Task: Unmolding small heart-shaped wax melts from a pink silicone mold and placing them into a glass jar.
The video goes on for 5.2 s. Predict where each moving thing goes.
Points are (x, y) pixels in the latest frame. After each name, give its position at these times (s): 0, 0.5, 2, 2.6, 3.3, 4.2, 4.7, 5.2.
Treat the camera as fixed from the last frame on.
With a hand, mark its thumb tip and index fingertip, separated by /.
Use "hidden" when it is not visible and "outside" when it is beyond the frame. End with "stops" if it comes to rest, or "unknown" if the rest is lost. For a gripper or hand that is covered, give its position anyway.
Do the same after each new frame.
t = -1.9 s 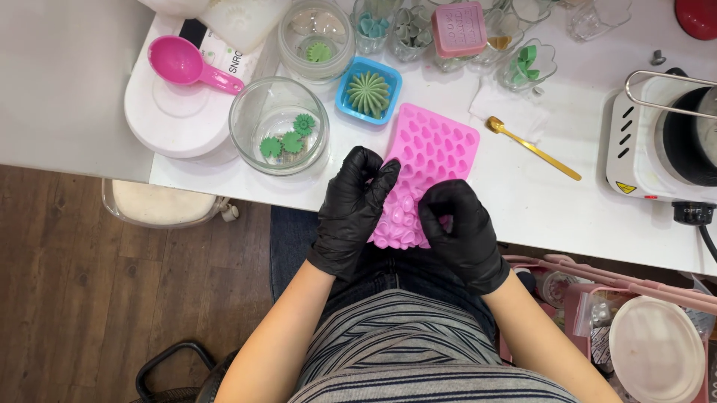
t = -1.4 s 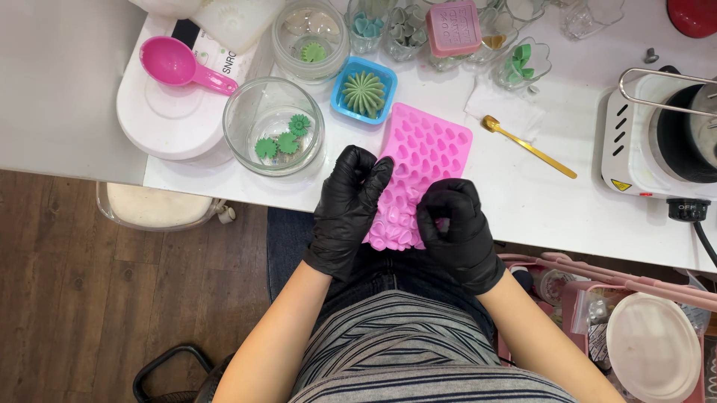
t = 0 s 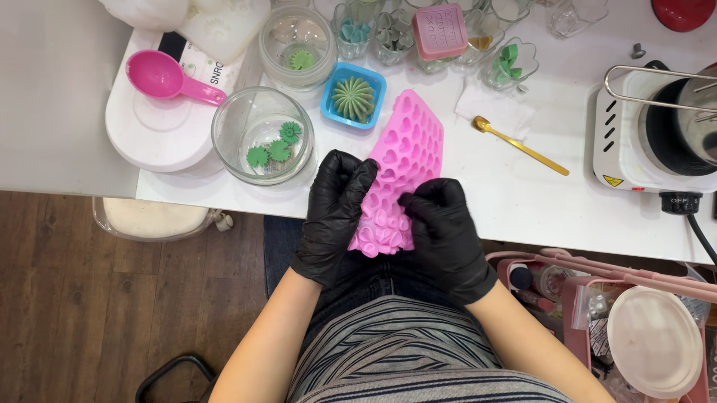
pink silicone heart mold: (399, 174) (413, 182) (421, 174) (407, 169) (419, 168) (424, 173) (445, 173) (454, 178)
left hand: (374, 172)/(361, 176) (412, 183)/(381, 154) (414, 186)/(401, 143) (404, 174)/(384, 130) (410, 175)/(393, 148) (420, 176)/(404, 152) (440, 182)/(423, 158) (442, 192)/(441, 170)
right hand: (419, 216)/(401, 201) (433, 210)/(448, 177) (463, 202)/(460, 186) (461, 200)/(451, 187) (450, 201)/(453, 191) (439, 224)/(438, 201) (442, 235)/(438, 203) (452, 217)/(457, 209)

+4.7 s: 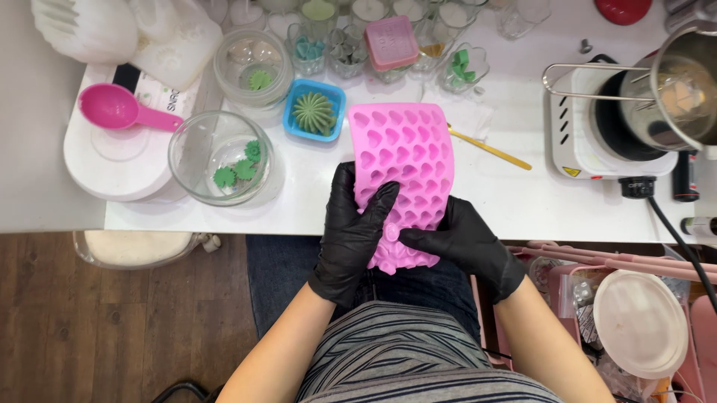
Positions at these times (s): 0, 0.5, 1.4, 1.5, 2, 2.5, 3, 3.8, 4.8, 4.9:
pink silicone heart mold: (404, 179) (418, 183) (420, 188) (418, 182) (428, 200) (418, 195) (424, 199) (424, 196) (419, 196) (416, 198)
left hand: (397, 189)/(380, 167) (404, 198)/(404, 177) (409, 218)/(384, 171) (404, 215)/(379, 170) (388, 217)/(388, 200) (391, 217)/(382, 184) (395, 228)/(383, 192) (381, 226)/(382, 202) (390, 236)/(393, 202) (386, 232)/(389, 203)
right hand: (409, 240)/(404, 209) (420, 221)/(426, 213) (417, 233)/(415, 212) (418, 229)/(416, 216) (431, 229)/(432, 199) (424, 252)/(420, 213) (430, 232)/(429, 194) (427, 224)/(427, 195) (418, 224)/(421, 195) (416, 228)/(419, 195)

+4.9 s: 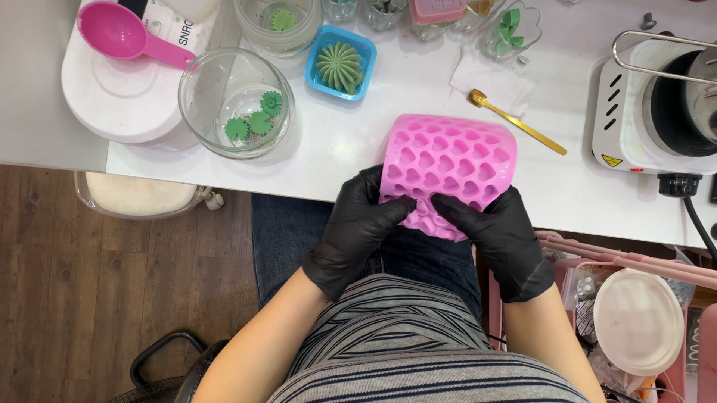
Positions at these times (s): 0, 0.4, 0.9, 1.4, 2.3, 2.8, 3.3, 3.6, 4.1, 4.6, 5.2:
pink silicone heart mold: (447, 172) (442, 166) (442, 157) (440, 133) (428, 156) (422, 148) (432, 152) (416, 149) (434, 152) (426, 148) (420, 146)
left hand: (412, 205)/(417, 175) (408, 202)/(411, 170) (413, 179)/(413, 164) (418, 181)/(407, 154) (422, 177)/(408, 141) (418, 181)/(403, 145) (435, 185)/(419, 149) (418, 168)/(400, 135) (432, 185)/(416, 153) (424, 175)/(404, 141) (422, 195)/(395, 145)
right hand: (443, 204)/(448, 171) (442, 197)/(448, 170) (434, 205)/(442, 157) (423, 188)/(445, 141) (443, 188)/(436, 166) (435, 194)/(436, 172) (455, 195)/(454, 169) (451, 193)/(449, 168) (436, 205)/(438, 178) (437, 206)/(431, 178) (437, 198)/(444, 170)

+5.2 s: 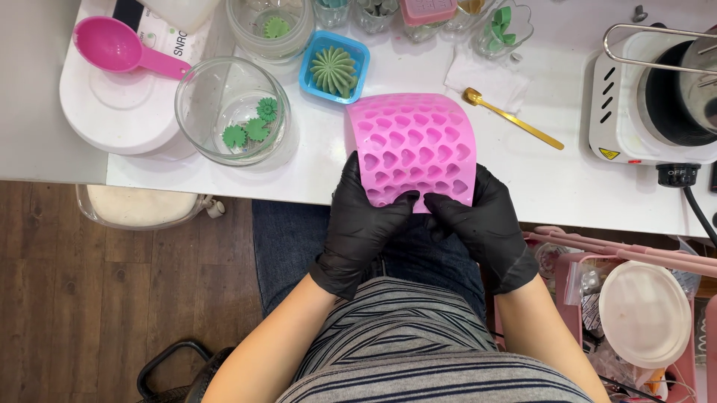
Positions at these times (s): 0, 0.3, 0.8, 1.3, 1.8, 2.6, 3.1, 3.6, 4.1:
pink silicone heart mold: (413, 148) (417, 149) (423, 149) (441, 136) (446, 141) (430, 152) (426, 151) (406, 154) (426, 173)
left hand: (416, 197)/(388, 148) (415, 196)/(383, 143) (414, 200)/(398, 147) (398, 199)/(396, 167) (397, 207)/(399, 180) (396, 193)/(383, 159) (383, 203)/(386, 168) (350, 194)/(359, 167) (372, 196)/(370, 164)
right hand: (433, 199)/(439, 170) (437, 200)/(442, 175) (447, 200)/(449, 174) (455, 188)/(459, 170) (461, 192)/(464, 182) (444, 216)/(443, 196) (470, 183)/(458, 188) (446, 209)/(441, 202) (496, 139)/(528, 94)

